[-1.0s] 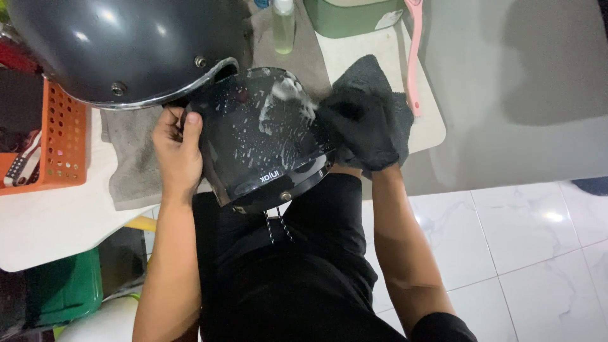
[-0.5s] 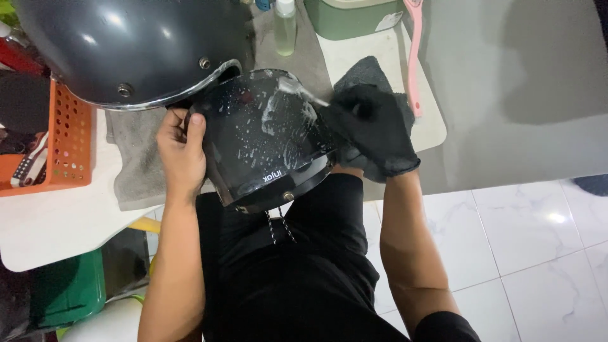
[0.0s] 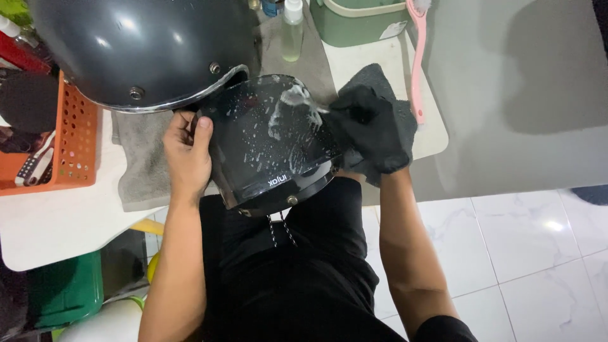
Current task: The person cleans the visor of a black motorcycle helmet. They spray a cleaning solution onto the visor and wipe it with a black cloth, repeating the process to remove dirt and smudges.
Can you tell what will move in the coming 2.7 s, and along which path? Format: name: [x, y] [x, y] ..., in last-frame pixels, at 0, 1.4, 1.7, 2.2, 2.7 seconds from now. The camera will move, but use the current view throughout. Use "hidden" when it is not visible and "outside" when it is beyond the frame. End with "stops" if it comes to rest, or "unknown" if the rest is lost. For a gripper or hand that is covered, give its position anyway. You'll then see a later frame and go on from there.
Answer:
small white toothbrush: [314, 104] [315, 101] [306, 119] [312, 115] [311, 110]

